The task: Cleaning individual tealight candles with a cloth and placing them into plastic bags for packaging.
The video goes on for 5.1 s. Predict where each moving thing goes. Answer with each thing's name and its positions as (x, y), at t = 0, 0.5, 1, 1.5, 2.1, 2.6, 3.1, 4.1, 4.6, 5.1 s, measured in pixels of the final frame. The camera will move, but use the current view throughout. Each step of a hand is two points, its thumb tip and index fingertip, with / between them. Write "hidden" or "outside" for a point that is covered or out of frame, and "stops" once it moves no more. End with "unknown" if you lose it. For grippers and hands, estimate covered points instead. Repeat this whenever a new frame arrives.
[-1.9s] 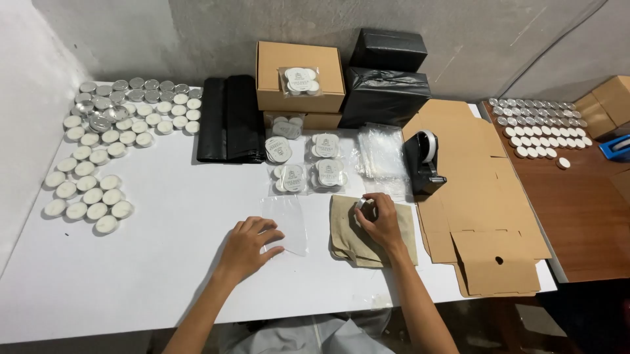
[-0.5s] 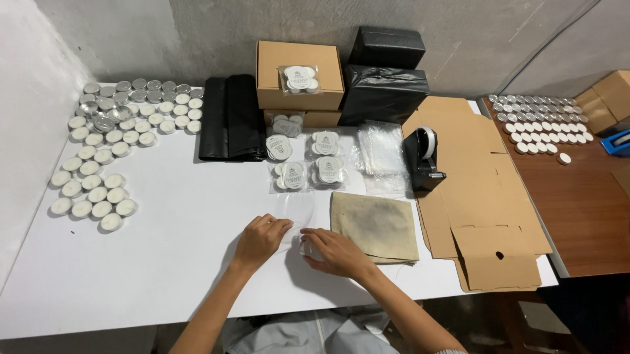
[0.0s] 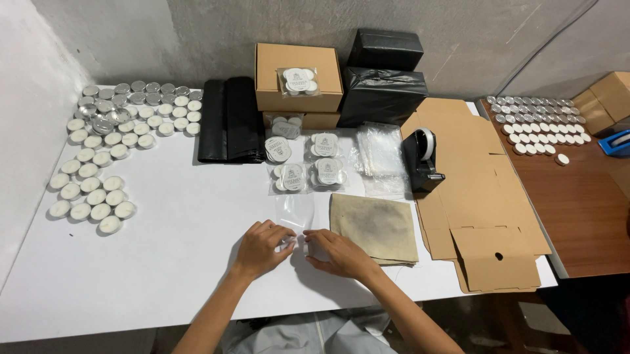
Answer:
white tealight candle: (308, 247) (307, 238) (299, 229) (290, 211) (290, 211) (290, 211) (287, 209) (275, 203) stops
clear plastic bag: (294, 218) (299, 217) (290, 214) (288, 216) (275, 219) (276, 222) (275, 221) (267, 224) (259, 214) (272, 221)
folded beige cloth: (373, 229) (373, 229) (373, 229) (373, 229) (373, 229) (373, 229) (373, 229) (367, 242) (320, 279) (358, 263)
left hand: (294, 242)/(292, 235) (296, 238)/(294, 236) (293, 238)/(293, 238) (294, 242)/(293, 241) (290, 247)/(289, 248) (279, 232)/(272, 220) (283, 238)/(274, 215) (264, 231)/(258, 211) (257, 223)/(250, 205) (257, 226)/(249, 207)
right hand: (308, 260)/(308, 242) (309, 246)/(308, 231) (307, 245)/(308, 237) (296, 252)/(303, 230) (298, 247)/(302, 224) (310, 237)/(305, 233) (295, 231)/(289, 224) (332, 242)/(350, 208) (286, 285)/(272, 265) (327, 261)/(321, 235)

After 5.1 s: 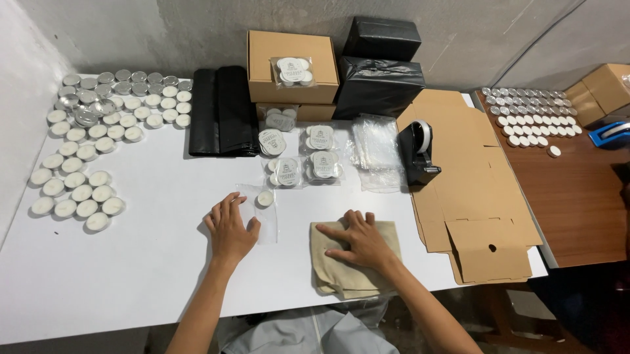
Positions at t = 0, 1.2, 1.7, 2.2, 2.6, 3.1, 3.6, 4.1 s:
white tealight candle: (133, 134) (133, 134) (133, 134) (133, 134) (144, 139) (155, 145) (152, 145) (199, 145)
folded beige cloth: (355, 258) (366, 221) stops
left hand: (252, 222)/(244, 202) (264, 228)/(256, 208) (275, 229)/(266, 208) (185, 177)/(159, 162) (168, 147)/(135, 130) (163, 155)/(158, 147) (166, 153)/(134, 134) (207, 152)/(192, 145)
right hand: (325, 256)/(318, 229) (333, 231)/(338, 198) (342, 217)/(346, 191) (343, 216)/(347, 191) (343, 217)/(346, 189) (344, 217)/(346, 189) (344, 216)/(347, 189) (344, 214)/(358, 187)

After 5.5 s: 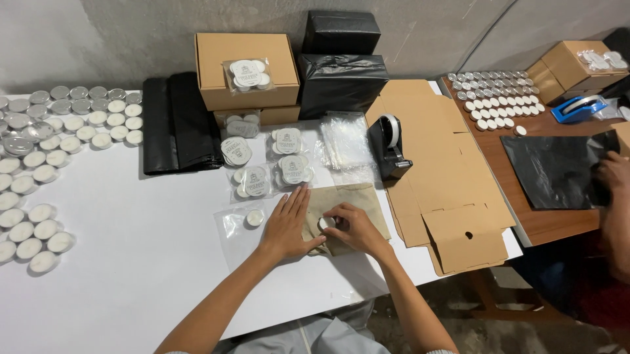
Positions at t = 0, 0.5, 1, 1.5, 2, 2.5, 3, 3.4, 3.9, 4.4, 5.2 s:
white tealight candle: (326, 223) (328, 229) (324, 201) (333, 235) (323, 200) (334, 239) (325, 212) (324, 203) (329, 229) (321, 198) (322, 199)
right hand: (326, 231)/(325, 216) (328, 235)/(328, 223) (322, 205)/(326, 195) (334, 244)/(333, 230) (323, 205)/(329, 197) (332, 247)/(336, 234) (325, 218)/(331, 209) (322, 209)/(330, 201) (328, 237)/(333, 225) (320, 205)/(328, 196) (322, 206)/(328, 198)

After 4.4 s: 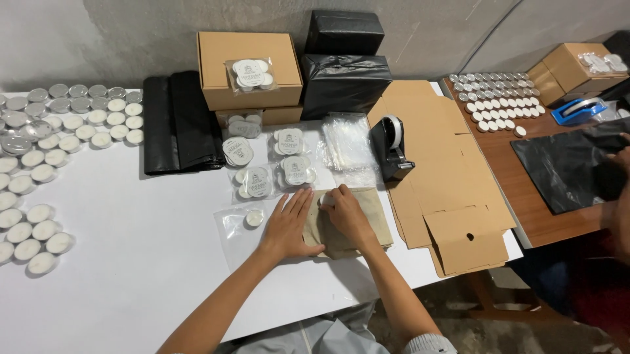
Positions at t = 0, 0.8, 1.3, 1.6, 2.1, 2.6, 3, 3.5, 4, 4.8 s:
white tealight candle: (325, 200) (325, 200) (325, 195) (325, 194) (326, 197) (327, 201) (332, 217) (333, 225) (333, 235) (326, 202)
right hand: (324, 206)/(331, 197) (326, 207)/(332, 199) (322, 199)/(332, 192) (323, 199)/(332, 192) (326, 203)/(333, 197) (325, 208)/(334, 202) (330, 229)/(334, 208) (330, 234)/(329, 217) (333, 245)/(329, 227) (326, 210)/(324, 194)

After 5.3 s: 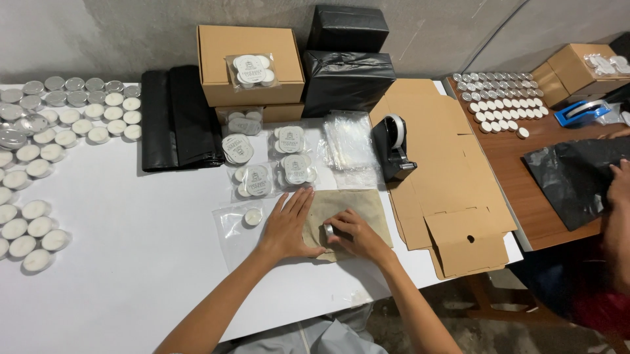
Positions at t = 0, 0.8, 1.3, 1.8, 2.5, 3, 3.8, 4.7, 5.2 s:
white tealight candle: (328, 230) (328, 226) (325, 221) (325, 211) (329, 234) (325, 209) (325, 210) (324, 219) (327, 225)
right hand: (328, 239)/(326, 222) (326, 233)/(324, 217) (326, 229)/(323, 212) (321, 220)/(319, 201) (326, 245)/(329, 233) (322, 218)/(324, 202) (322, 217)/(323, 202) (319, 229)/(321, 212) (323, 234)/(327, 223)

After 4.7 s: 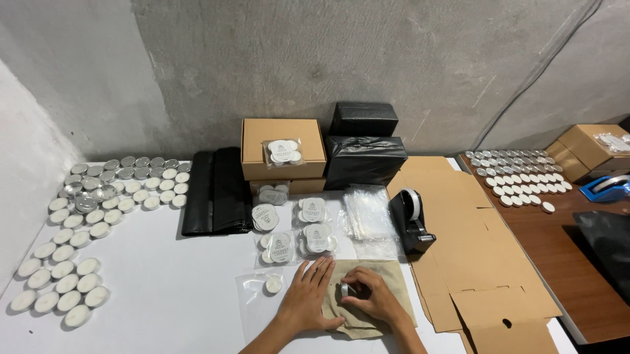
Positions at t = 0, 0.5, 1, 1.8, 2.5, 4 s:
white tealight candle: (345, 290) (347, 297) (346, 278) (346, 278) (347, 277) (349, 283)
right hand: (339, 301)/(342, 283) (343, 306)/(347, 295) (342, 284)/(347, 271) (343, 285)/(346, 270) (344, 284)/(346, 268) (350, 293)/(348, 272)

